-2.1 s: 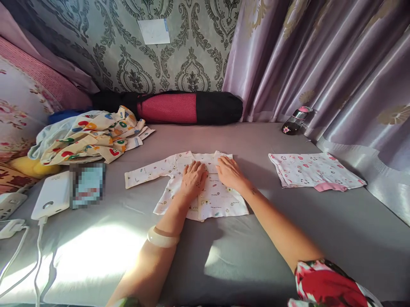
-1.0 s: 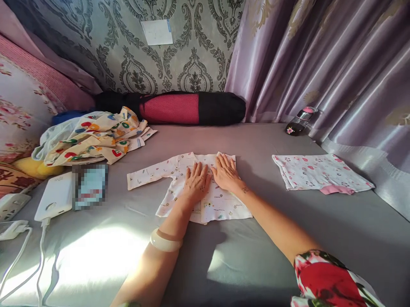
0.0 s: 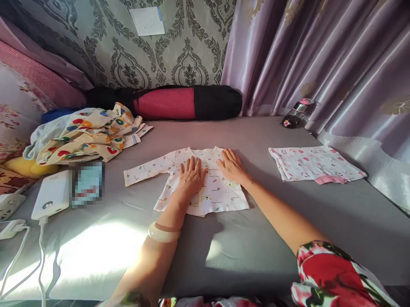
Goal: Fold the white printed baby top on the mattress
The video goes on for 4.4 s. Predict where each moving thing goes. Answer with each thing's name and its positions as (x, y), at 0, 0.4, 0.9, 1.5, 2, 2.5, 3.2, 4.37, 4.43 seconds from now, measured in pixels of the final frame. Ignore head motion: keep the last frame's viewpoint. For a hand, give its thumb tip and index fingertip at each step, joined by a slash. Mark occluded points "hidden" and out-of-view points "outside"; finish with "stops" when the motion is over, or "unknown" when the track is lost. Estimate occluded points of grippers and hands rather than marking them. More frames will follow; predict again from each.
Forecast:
left hand: (205, 169)/(199, 160) (205, 190)/(204, 176) (211, 200)/(206, 182) (204, 192)/(204, 191) (170, 186)/(168, 184) (168, 182)/(166, 178) (164, 174)/(163, 166) (133, 173)/(124, 174) (133, 174)/(126, 174)
right hand: (219, 160)/(222, 152) (209, 189)/(208, 175) (223, 189)/(220, 175) (233, 202)/(226, 203) (191, 198)/(189, 181) (192, 213)/(185, 199) (172, 183)/(172, 176) (180, 160)/(185, 150) (180, 160)/(184, 151)

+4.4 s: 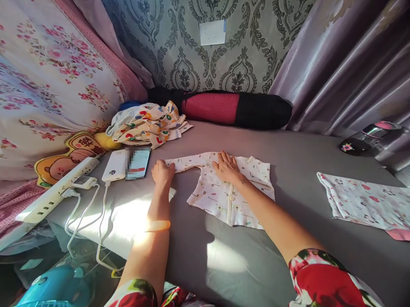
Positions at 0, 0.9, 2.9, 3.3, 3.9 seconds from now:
right hand: (214, 162)/(219, 154) (203, 162)/(206, 156) (205, 164)/(206, 158) (218, 161)/(215, 159) (240, 160)/(236, 161)

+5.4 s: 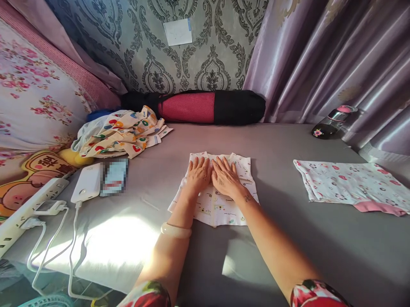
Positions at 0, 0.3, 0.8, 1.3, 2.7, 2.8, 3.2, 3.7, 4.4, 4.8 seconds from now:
left hand: (211, 168)/(209, 160) (211, 168)/(208, 159) (211, 166)/(207, 157) (212, 167)/(206, 159) (217, 165)/(213, 157) (216, 165)/(213, 157) (214, 170)/(211, 159) (213, 174)/(212, 162) (195, 194)/(199, 182) (188, 196)/(192, 185)
right hand: (214, 172)/(212, 162) (215, 174)/(212, 163) (221, 167)/(223, 157) (221, 168)/(223, 159) (223, 165)/(227, 156) (223, 165)/(227, 156) (224, 169)/(223, 158) (223, 175)/(220, 164) (233, 202)/(229, 185) (250, 201)/(243, 190)

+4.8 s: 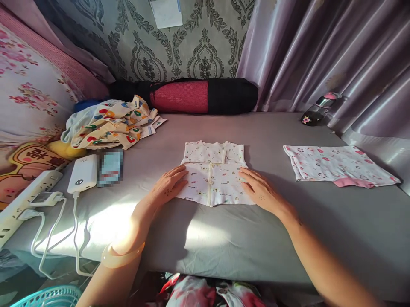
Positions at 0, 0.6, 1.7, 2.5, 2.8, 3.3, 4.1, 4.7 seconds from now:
white printed baby top: (213, 173) (212, 171) (213, 172) (215, 168) (215, 164) stops
left hand: (186, 181)/(189, 172) (200, 199)/(203, 198) (180, 186)/(190, 183) (185, 172)/(189, 171) (187, 159)/(192, 156) (188, 154)/(193, 151) (188, 152)/(182, 146) (214, 164)/(212, 154)
right hand: (244, 183)/(237, 174) (230, 204)/(225, 199) (252, 191)/(237, 185) (249, 173)/(240, 171) (247, 161)/(236, 157) (241, 154)/(237, 155) (247, 150)/(247, 148) (219, 167)/(214, 154)

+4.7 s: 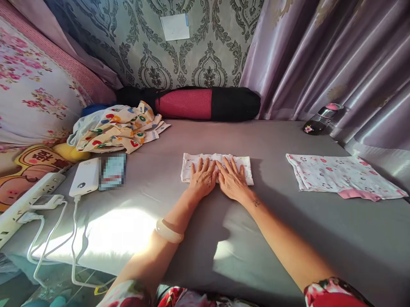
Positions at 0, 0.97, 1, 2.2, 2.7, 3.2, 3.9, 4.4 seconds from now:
left hand: (216, 172)/(214, 161) (214, 169)/(214, 160) (214, 169)/(214, 160) (210, 166)/(210, 157) (209, 166)/(206, 159) (201, 164)/(194, 158) (196, 165)/(187, 156) (198, 165)/(195, 157)
right hand: (221, 174)/(217, 162) (219, 170)/(216, 160) (219, 170)/(216, 160) (226, 167)/(225, 157) (227, 167)/(227, 159) (233, 167)/(239, 159) (238, 166)/(245, 158) (228, 166)/(229, 156)

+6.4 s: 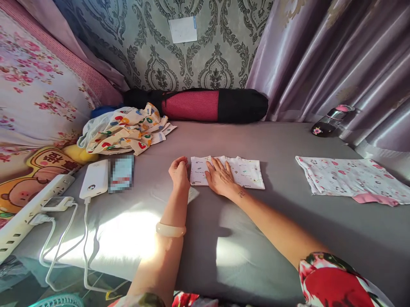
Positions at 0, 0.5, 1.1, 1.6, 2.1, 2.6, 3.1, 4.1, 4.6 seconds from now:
left hand: (184, 162)/(185, 158) (182, 162)/(180, 159) (183, 160)/(184, 158) (198, 166)/(203, 160) (206, 168)/(208, 163) (215, 170)/(215, 167) (218, 172)/(216, 165) (211, 165)/(211, 164) (206, 161)/(209, 155)
right hand: (207, 172)/(207, 162) (192, 171)/(192, 161) (197, 169)/(196, 161) (205, 170)/(204, 162) (219, 172)/(217, 162) (223, 171)/(221, 161) (227, 173)/(227, 163) (244, 164)/(242, 163) (243, 165)/(243, 159)

